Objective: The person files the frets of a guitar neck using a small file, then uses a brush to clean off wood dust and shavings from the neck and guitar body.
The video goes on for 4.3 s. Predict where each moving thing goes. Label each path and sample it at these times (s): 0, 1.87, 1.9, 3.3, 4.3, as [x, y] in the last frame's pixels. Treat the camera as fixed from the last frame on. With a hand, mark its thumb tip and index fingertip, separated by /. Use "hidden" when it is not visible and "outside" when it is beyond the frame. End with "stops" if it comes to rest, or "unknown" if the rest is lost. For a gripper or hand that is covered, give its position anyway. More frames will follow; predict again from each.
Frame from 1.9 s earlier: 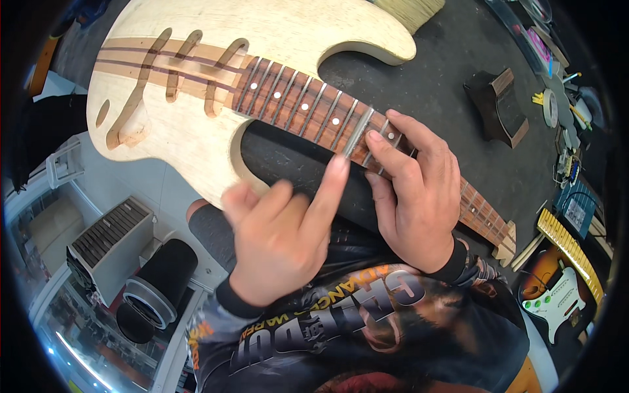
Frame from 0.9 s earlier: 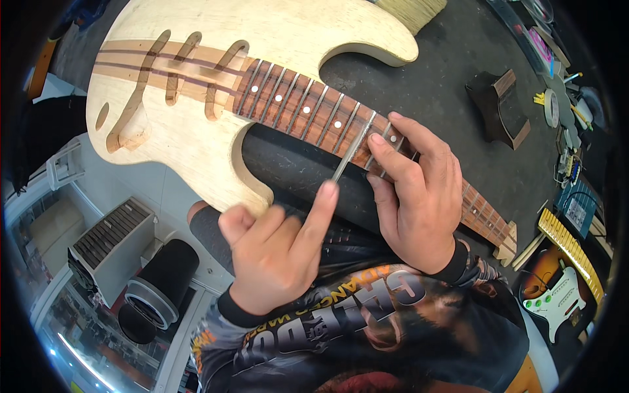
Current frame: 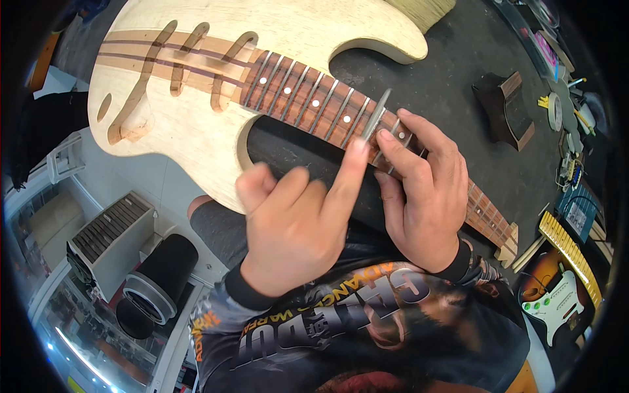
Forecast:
small metal file with black and yellow handle: [370, 129] [359, 146] [368, 132] [359, 170] [369, 140]
left hand: [322, 201]/[350, 146] [314, 207]/[343, 155] [317, 204]/[346, 151] [332, 211]/[337, 172] [335, 198]/[352, 152]
right hand: [383, 171]/[380, 131] [382, 174]/[379, 135] [383, 172]/[380, 132] [383, 172]/[393, 115] [396, 185]/[374, 146]

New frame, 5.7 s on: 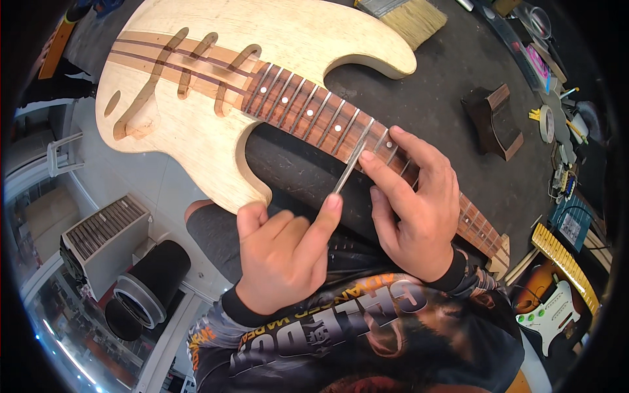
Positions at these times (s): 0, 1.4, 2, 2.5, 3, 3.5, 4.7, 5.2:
small metal file with black and yellow handle: [344, 178] [334, 201] [338, 190] [333, 201] [343, 183] [341, 183] [368, 132] [344, 180]
left hand: [320, 223]/[339, 180] [297, 248]/[321, 216] [309, 231]/[330, 194] [301, 251]/[320, 216] [311, 231]/[333, 192] [311, 229]/[333, 191] [333, 196]/[359, 153] [317, 225]/[340, 183]
right hand: [385, 193]/[366, 152] [391, 184]/[367, 154] [387, 193]/[365, 154] [393, 184]/[367, 153] [389, 185]/[383, 147] [386, 188]/[382, 152] [386, 189]/[370, 142] [389, 190]/[372, 144]

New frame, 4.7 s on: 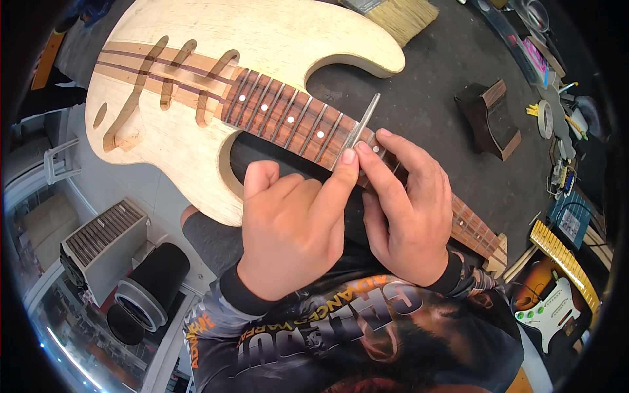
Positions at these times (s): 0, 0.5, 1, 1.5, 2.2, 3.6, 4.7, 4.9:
small metal file with black and yellow handle: [357, 136] [332, 186] [360, 132] [335, 180] [331, 185] [333, 185] [327, 190] [361, 138]
left hand: [322, 202]/[347, 158] [306, 231]/[328, 190] [324, 199]/[351, 153] [311, 225]/[334, 182] [307, 231]/[329, 190] [311, 231]/[329, 192] [303, 231]/[324, 192] [321, 197]/[347, 160]
right hand: [378, 193]/[358, 146] [381, 194]/[360, 149] [380, 189]/[360, 143] [381, 191]/[363, 145] [378, 191]/[360, 147] [379, 193]/[361, 147] [380, 192]/[366, 156] [383, 189]/[371, 153]

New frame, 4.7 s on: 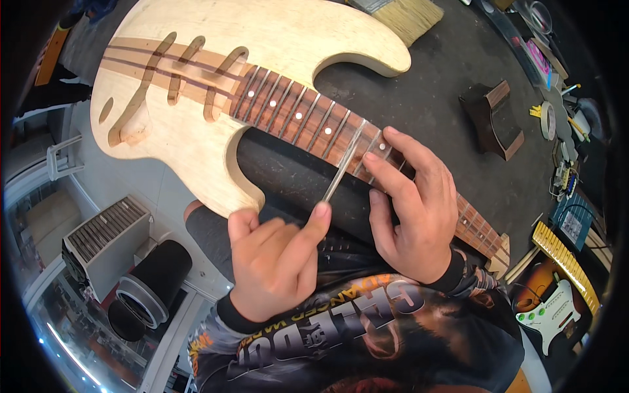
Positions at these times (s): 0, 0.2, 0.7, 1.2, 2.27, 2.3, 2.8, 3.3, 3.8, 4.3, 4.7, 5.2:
small metal file with black and yellow handle: [334, 185] [368, 134] [335, 188] [372, 121] [375, 121] [368, 136] [329, 200] [353, 162] [325, 212] [375, 117] [266, 132] [359, 154]
left hand: [310, 226]/[332, 186] [328, 192]/[355, 155] [314, 230]/[333, 190] [337, 188]/[361, 146] [339, 188]/[363, 141] [332, 201]/[354, 155] [301, 245]/[320, 209] [320, 204]/[344, 172] [295, 254]/[313, 222] [331, 173]/[362, 137] [241, 206]/[252, 145] [330, 193]/[345, 172]

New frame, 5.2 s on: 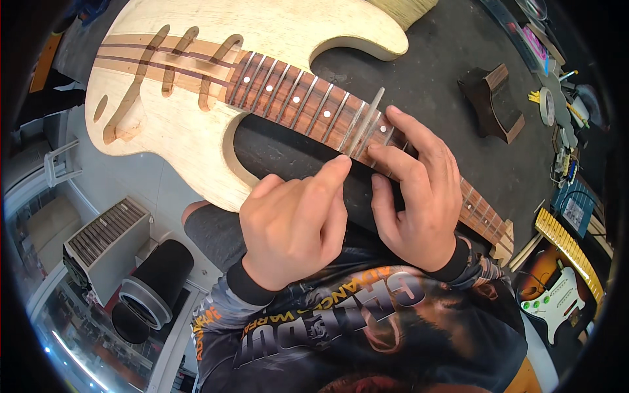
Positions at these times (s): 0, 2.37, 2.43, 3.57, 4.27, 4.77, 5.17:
small metal file with black and yellow handle: [356, 140] [355, 147] [355, 145] [346, 169] [354, 152] [344, 124] [324, 127]
left hand: [327, 182]/[342, 159] [323, 190]/[341, 171] [322, 194]/[340, 177] [317, 208]/[334, 186] [320, 191]/[337, 173] [320, 174]/[327, 138] [309, 171]/[303, 119]

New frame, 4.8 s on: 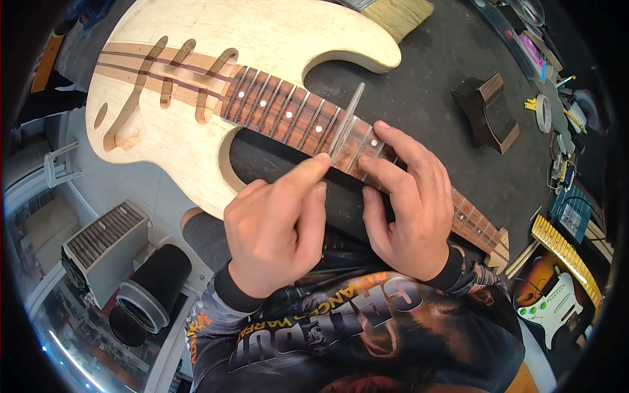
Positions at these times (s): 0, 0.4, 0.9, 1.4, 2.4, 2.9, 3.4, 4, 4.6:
small metal file with black and yellow handle: [339, 138] [320, 140] [310, 133] [295, 126] [179, 204] [149, 236] [159, 224] [141, 228] [147, 226]
wide paintbrush with yellow handle: [378, 5] [378, 5] [378, 5] [378, 5] outside [82, 160] [85, 196] [98, 6] outside
left hand: [315, 186]/[322, 151] [304, 183]/[299, 132] [296, 179]/[288, 133] [287, 168]/[279, 133] [174, 219]/[188, 206] [150, 248]/[155, 237] [159, 233]/[162, 227] [147, 244]/[147, 239] [147, 237]/[154, 230]
right hand: [378, 185]/[371, 156] [377, 188]/[373, 154] [380, 191]/[349, 165] [376, 179]/[351, 148] outside [102, 164]/[79, 139] [99, 209]/[77, 167] [125, 16]/outside outside

